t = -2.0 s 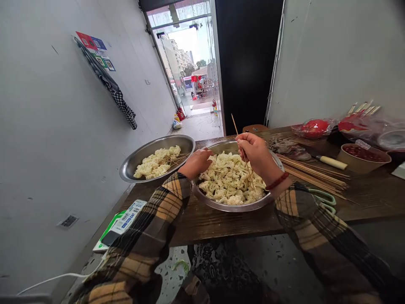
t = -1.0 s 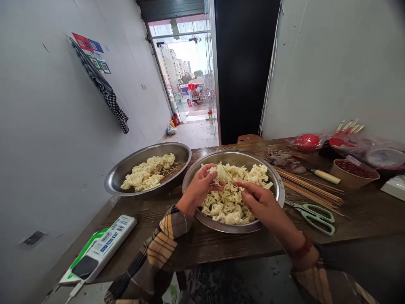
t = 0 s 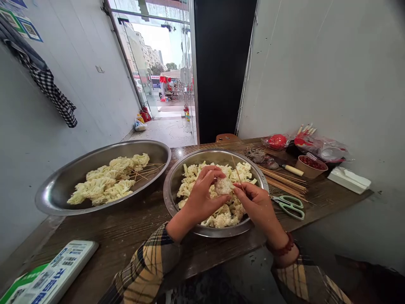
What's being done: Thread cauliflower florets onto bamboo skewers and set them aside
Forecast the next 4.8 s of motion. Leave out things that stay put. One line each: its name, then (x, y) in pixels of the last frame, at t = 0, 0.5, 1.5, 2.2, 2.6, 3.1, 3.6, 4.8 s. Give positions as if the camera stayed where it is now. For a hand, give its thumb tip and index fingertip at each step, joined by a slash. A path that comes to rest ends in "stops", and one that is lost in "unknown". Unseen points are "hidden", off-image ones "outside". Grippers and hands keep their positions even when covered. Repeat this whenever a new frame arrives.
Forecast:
bamboo skewer: (243, 188) (244, 189) (238, 189) (231, 196) stops
large cauliflower floret: (223, 186) (227, 183) (211, 181) (208, 178) (205, 178) (210, 179) (204, 182) (208, 186)
left hand: (228, 195)/(226, 180) (229, 193)/(226, 178) (210, 178)/(208, 171) (209, 180)/(204, 172) (211, 183)/(205, 173) (217, 188)/(211, 175) (210, 183)/(207, 178) (213, 188)/(212, 182)
right hand: (234, 189)/(230, 190) (238, 190)/(234, 193) (239, 195)/(227, 182) (233, 201)/(222, 191) (233, 202)/(222, 192) (235, 200)/(224, 190) (233, 203)/(222, 193) (234, 202)/(222, 193)

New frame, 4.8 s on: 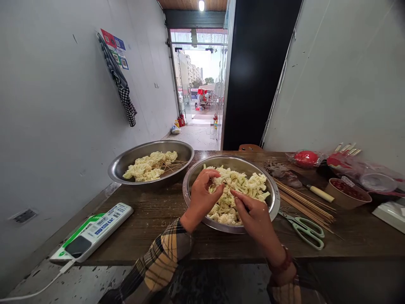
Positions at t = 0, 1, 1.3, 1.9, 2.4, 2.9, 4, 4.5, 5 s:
bamboo skewer: (237, 197) (238, 197) (242, 194) (240, 194) (238, 198) (241, 198) (255, 209) (246, 201) (237, 204)
large cauliflower floret: (217, 182) (221, 183) (227, 185) (228, 187) (225, 187) (233, 194) (246, 186) (235, 190) (227, 197)
medium cauliflower floret: hidden hidden hidden hidden hidden hidden (233, 213) (217, 178) (215, 182)
left hand: (221, 185)/(220, 178) (225, 187)/(224, 181) (233, 192)/(228, 182) (232, 182)/(232, 182) (228, 180)/(227, 180) (238, 188)/(234, 192) (229, 215)/(232, 208) (216, 181)/(216, 176) (214, 179)/(213, 178)
right hand: (237, 200)/(228, 192) (238, 199)/(230, 190) (239, 194)/(231, 188) (237, 195)/(230, 191) (236, 196)/(230, 201) (237, 197)/(234, 203) (251, 190)/(245, 192) (243, 195)/(238, 199) (232, 200)/(230, 207)

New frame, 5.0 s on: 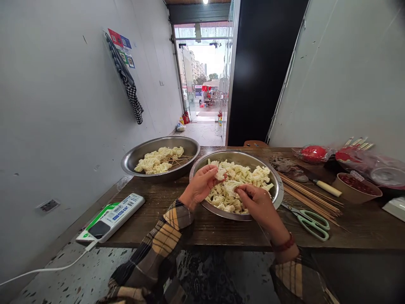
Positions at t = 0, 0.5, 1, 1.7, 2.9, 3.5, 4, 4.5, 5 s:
medium cauliflower floret: (220, 173) (222, 175) (222, 177) (220, 173) (221, 170) (222, 171) (228, 178) (230, 180) (230, 180)
left hand: (219, 170)/(218, 170) (223, 179)/(225, 169) (223, 175)/(220, 173) (221, 174)/(217, 171) (218, 172)/(216, 172) (219, 174)/(218, 175) (225, 179)/(224, 180) (230, 174)/(230, 183) (234, 176)/(231, 182)

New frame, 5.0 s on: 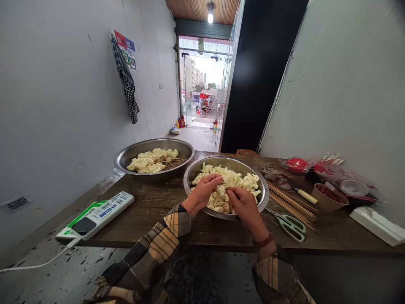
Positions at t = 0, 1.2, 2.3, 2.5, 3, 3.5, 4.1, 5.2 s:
bamboo skewer: (232, 194) (240, 193) (245, 196) (244, 196) (242, 194) (238, 193) (236, 194) (235, 195)
large cauliflower floret: (223, 191) (230, 185) (236, 183) (236, 182) (233, 184) (228, 187) stops
medium cauliflower floret: (221, 182) (234, 177) (238, 176) (237, 175) (234, 177) (229, 179) stops
small cauliflower floret: hidden hidden hidden (214, 179) (210, 171) (210, 173) (210, 173) (207, 178)
left hand: (225, 177)/(222, 184) (224, 174)/(226, 178) (214, 194)/(213, 197) (219, 182)/(215, 187) (213, 168)/(213, 171) (212, 171)/(209, 173) (213, 175)/(212, 173) (211, 173)/(207, 174)
right hand: (228, 190)/(227, 199) (237, 189)/(232, 193) (243, 186)/(238, 189) (242, 186)/(238, 192) (238, 188)/(236, 195) (232, 189)/(232, 198) (231, 190)/(233, 201) (230, 191)/(233, 202)

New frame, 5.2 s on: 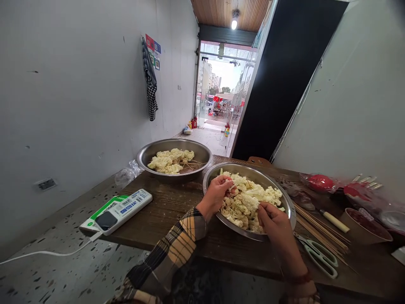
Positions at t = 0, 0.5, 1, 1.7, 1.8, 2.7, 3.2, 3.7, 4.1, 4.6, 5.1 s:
large cauliflower floret: (251, 202) (250, 203) (250, 204) (249, 209) (247, 209) (246, 209) (247, 210) (247, 211) (247, 210) stops
medium cauliflower floret: (253, 193) (252, 194) (252, 195) (251, 199) (249, 199) stops
right hand: (257, 206)/(259, 218) (256, 206)/(257, 218) (256, 207)/(256, 217) (256, 209)/(254, 220) stops

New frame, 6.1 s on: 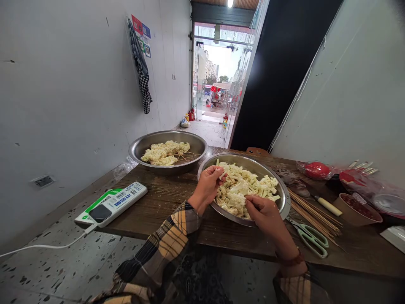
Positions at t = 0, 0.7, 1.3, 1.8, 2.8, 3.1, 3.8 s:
small cauliflower floret: (224, 173) (226, 174) (227, 175) (229, 176) (233, 177) (235, 177) (238, 177)
left hand: (226, 169)/(223, 172) (228, 172)/(225, 173) (229, 173)/(226, 173) (230, 173)/(225, 175) (237, 175)/(233, 182) (238, 175)/(233, 184) (242, 176)/(236, 185)
right hand: (245, 200)/(246, 212) (247, 200)/(251, 213) (247, 199)/(249, 212) (246, 199)/(245, 209) (243, 199)/(239, 203) (246, 197)/(238, 198) (246, 197)/(238, 198)

